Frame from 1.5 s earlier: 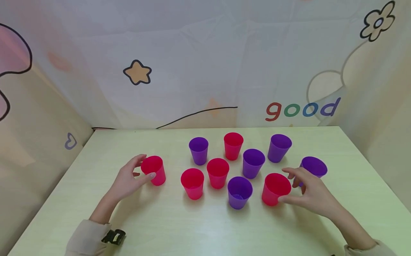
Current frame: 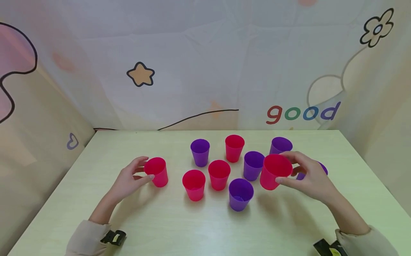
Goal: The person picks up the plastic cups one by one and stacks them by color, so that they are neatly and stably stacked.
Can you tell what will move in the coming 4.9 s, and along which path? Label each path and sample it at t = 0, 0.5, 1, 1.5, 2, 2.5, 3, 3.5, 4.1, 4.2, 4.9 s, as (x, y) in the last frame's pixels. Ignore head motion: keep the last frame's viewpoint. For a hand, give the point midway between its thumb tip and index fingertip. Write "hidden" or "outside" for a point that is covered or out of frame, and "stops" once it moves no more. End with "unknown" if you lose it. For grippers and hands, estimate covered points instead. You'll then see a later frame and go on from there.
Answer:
red plastic cup: (275, 171) (265, 161) (250, 151) (233, 148) (219, 146) (206, 149) (193, 149) (180, 149) (172, 149) (171, 149) (165, 151)
right hand: (275, 165) (266, 154) (252, 143) (236, 140) (222, 140) (209, 142) (197, 142) (185, 142) (177, 143) (176, 143) (169, 144)

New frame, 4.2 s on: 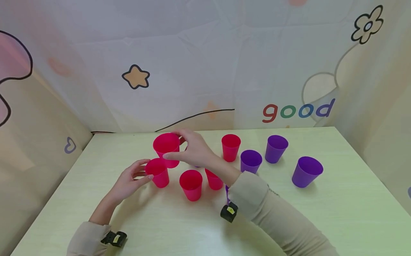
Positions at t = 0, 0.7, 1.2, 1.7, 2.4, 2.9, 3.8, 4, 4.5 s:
red plastic cup: (168, 150) (161, 152) (158, 153) (156, 154) (155, 159) (155, 163) (156, 168) stops
right hand: (172, 144) (166, 145) (163, 146) (161, 147) (160, 152) (160, 156) (162, 162) (163, 161) (165, 159)

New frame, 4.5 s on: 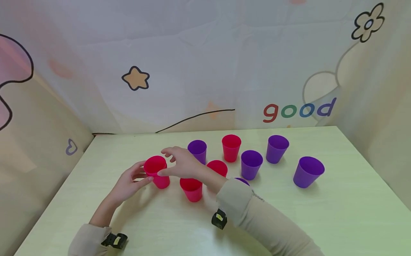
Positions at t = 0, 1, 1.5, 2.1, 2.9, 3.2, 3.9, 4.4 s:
right hand: (166, 160) (184, 164) (194, 171) (196, 175) (191, 178) (191, 179) (191, 180) (188, 180)

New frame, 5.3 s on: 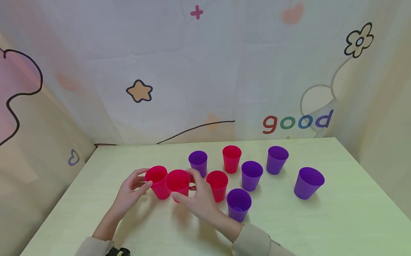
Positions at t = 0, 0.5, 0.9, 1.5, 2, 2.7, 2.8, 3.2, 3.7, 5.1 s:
red plastic cup: (178, 186) (175, 178) (171, 172) (167, 164) (162, 159) (155, 160) (155, 160) (155, 162) (154, 165) (156, 171)
right hand: (181, 178) (178, 171) (175, 165) (172, 158) (166, 153) (160, 154) (159, 154) (160, 156) (160, 158) (162, 163)

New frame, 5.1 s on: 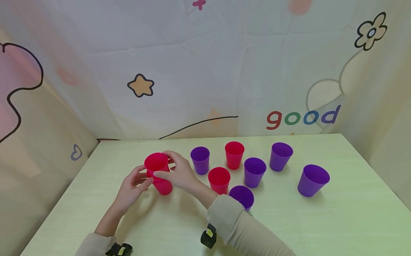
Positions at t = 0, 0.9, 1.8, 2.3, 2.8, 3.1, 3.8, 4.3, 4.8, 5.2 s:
right hand: (164, 159) (164, 162) (165, 163) (170, 165) (180, 167) (184, 171) (206, 176) (219, 172) stops

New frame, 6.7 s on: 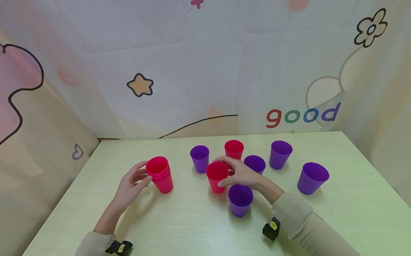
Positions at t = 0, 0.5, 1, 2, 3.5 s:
red plastic cup: (217, 177) (218, 174) (218, 172) (215, 166) (195, 156)
right hand: (217, 170) (218, 166) (219, 164) (217, 156) (201, 146)

